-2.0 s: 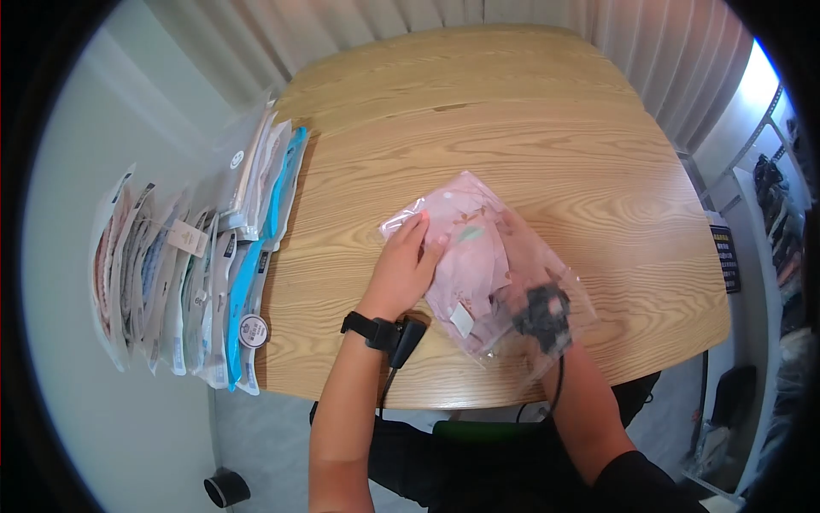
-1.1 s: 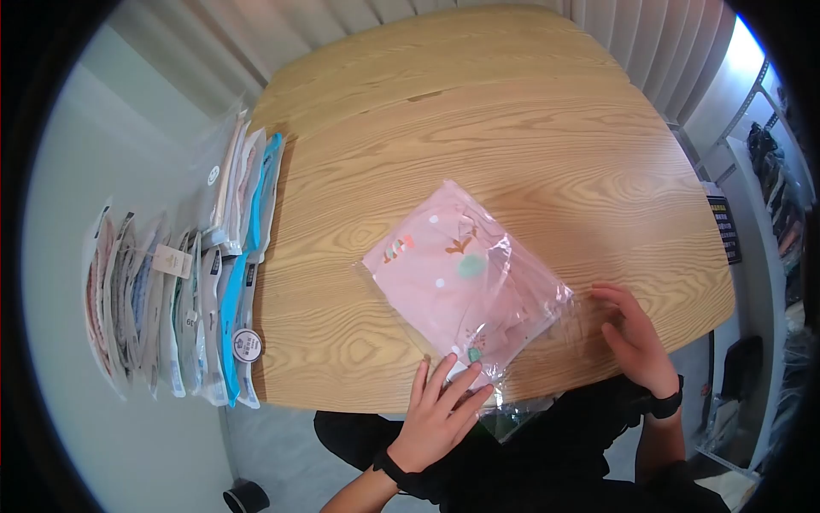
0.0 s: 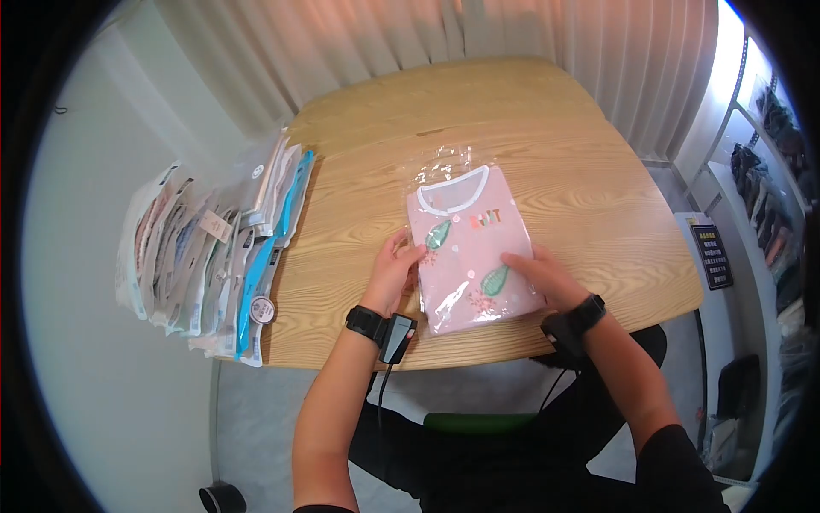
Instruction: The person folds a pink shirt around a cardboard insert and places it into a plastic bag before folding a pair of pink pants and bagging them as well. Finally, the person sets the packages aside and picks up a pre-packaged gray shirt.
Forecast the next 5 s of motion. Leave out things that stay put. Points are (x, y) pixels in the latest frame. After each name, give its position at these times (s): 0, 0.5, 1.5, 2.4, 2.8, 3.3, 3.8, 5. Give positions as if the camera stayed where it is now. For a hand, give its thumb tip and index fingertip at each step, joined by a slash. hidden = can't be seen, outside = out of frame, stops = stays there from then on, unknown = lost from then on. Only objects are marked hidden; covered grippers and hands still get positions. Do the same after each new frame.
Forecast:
pink garment in clear plastic bag: (471, 250) (461, 224) (460, 231) (466, 250) (463, 254) (473, 246) (455, 222) (462, 252)
left hand: (421, 245)/(415, 232) (420, 221)/(414, 203) (427, 213)/(419, 192) (417, 212)/(408, 200) (411, 206)/(409, 197) (424, 213)/(418, 192) (421, 211)/(410, 196) (419, 209)/(416, 200)
right hand: (504, 258)/(498, 255) (497, 216)/(486, 222) (495, 178)/(487, 170) (495, 185)/(484, 180) (493, 186)/(483, 177) (504, 179)/(497, 173) (497, 177)/(486, 172) (492, 185)/(486, 177)

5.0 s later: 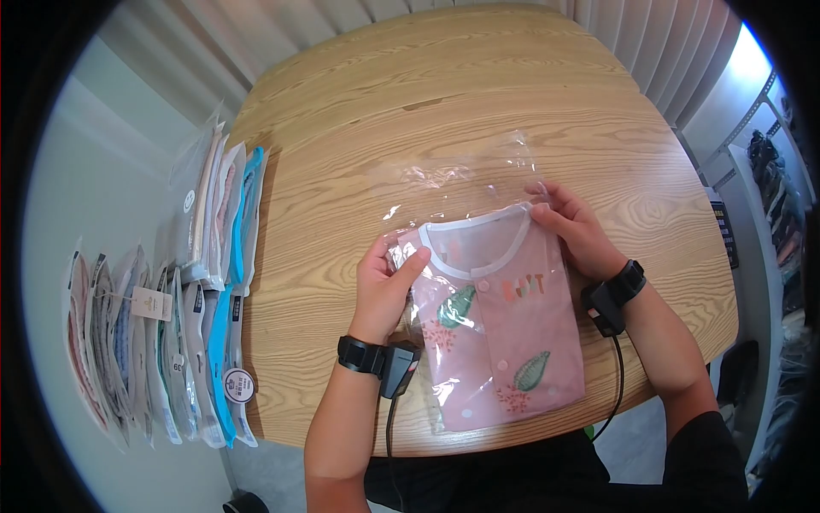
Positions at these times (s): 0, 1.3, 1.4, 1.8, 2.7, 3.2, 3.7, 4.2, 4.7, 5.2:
pink garment in clear plastic bag: (495, 317) (495, 332) (495, 332) (495, 333) (496, 339) (492, 328) (496, 321) (495, 321) (499, 311) (503, 310)
left hand: (425, 252)/(417, 231) (405, 243)/(406, 236) (404, 243)/(405, 237) (405, 242)/(406, 233) (394, 238)/(393, 247) (383, 231)/(385, 242) (400, 237)/(389, 245) (411, 246)/(387, 236) (408, 243)/(396, 241) (414, 242)/(416, 227)
right hand: (537, 211)/(523, 191) (541, 214)/(533, 202) (542, 213)/(534, 201) (542, 211)/(533, 197) (531, 219)/(521, 205) (530, 215)/(529, 222) (532, 207)/(528, 209) (518, 214)/(515, 189) (537, 183)/(524, 182) (544, 178)/(526, 178)

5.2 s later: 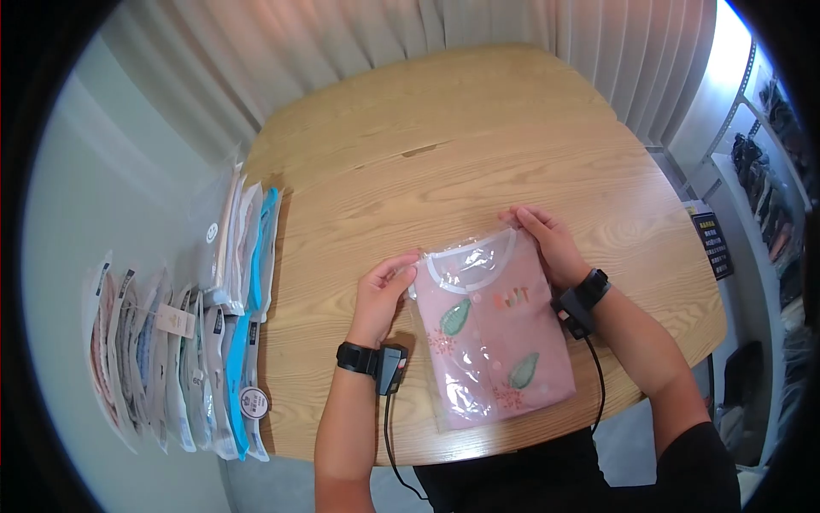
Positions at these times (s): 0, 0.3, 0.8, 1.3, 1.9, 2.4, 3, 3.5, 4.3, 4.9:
pink garment in clear plastic bag: (492, 327) (491, 326) (481, 319) (480, 319) (473, 310) (468, 300) (462, 301) (457, 286) (450, 241) (453, 249)
left hand: (414, 272)/(415, 259) (409, 269)/(400, 249) (404, 265)/(388, 241) (422, 276)/(409, 244) (419, 272)/(410, 242) (428, 280)/(413, 251) (427, 277)/(417, 248) (417, 271)/(410, 245) (427, 282)/(417, 250) (429, 286)/(421, 259)
right hand: (522, 211)/(507, 213) (524, 209)/(506, 208) (504, 242)/(497, 212) (504, 246)/(498, 211) (505, 240)/(491, 241) (508, 241)/(493, 230) (508, 254)/(494, 237) (503, 271)/(490, 255) (502, 259)/(488, 239) (503, 270)/(490, 249)

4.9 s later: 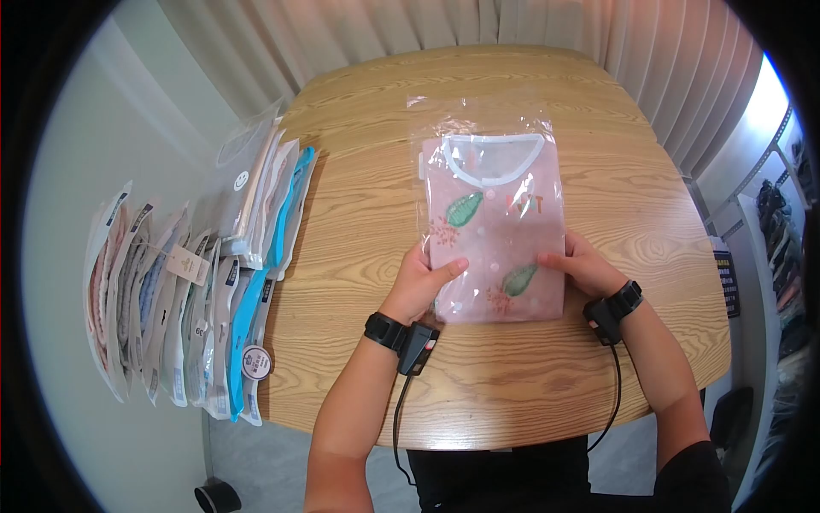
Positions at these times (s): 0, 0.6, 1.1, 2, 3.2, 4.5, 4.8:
pink garment in clear plastic bag: (495, 228) (504, 227) (503, 226) (507, 228) (527, 254) hidden hidden
packaged gray shirt: (247, 177) (247, 177) (246, 173) (250, 171) (491, 216) (498, 211) (491, 207)
left hand: (467, 261)/(461, 234) (337, 183)/(342, 182) (261, 209)/(235, 189) (257, 224)/(240, 186) (492, 274)/(491, 225) (480, 277)/(438, 234) (468, 257)/(443, 228)
right hand: (541, 256)/(529, 235) (546, 256)/(533, 236) (547, 259)/(533, 237) (545, 258)/(530, 239) (562, 218)/(523, 219) (571, 241)/(572, 192) (556, 239)/(550, 204)

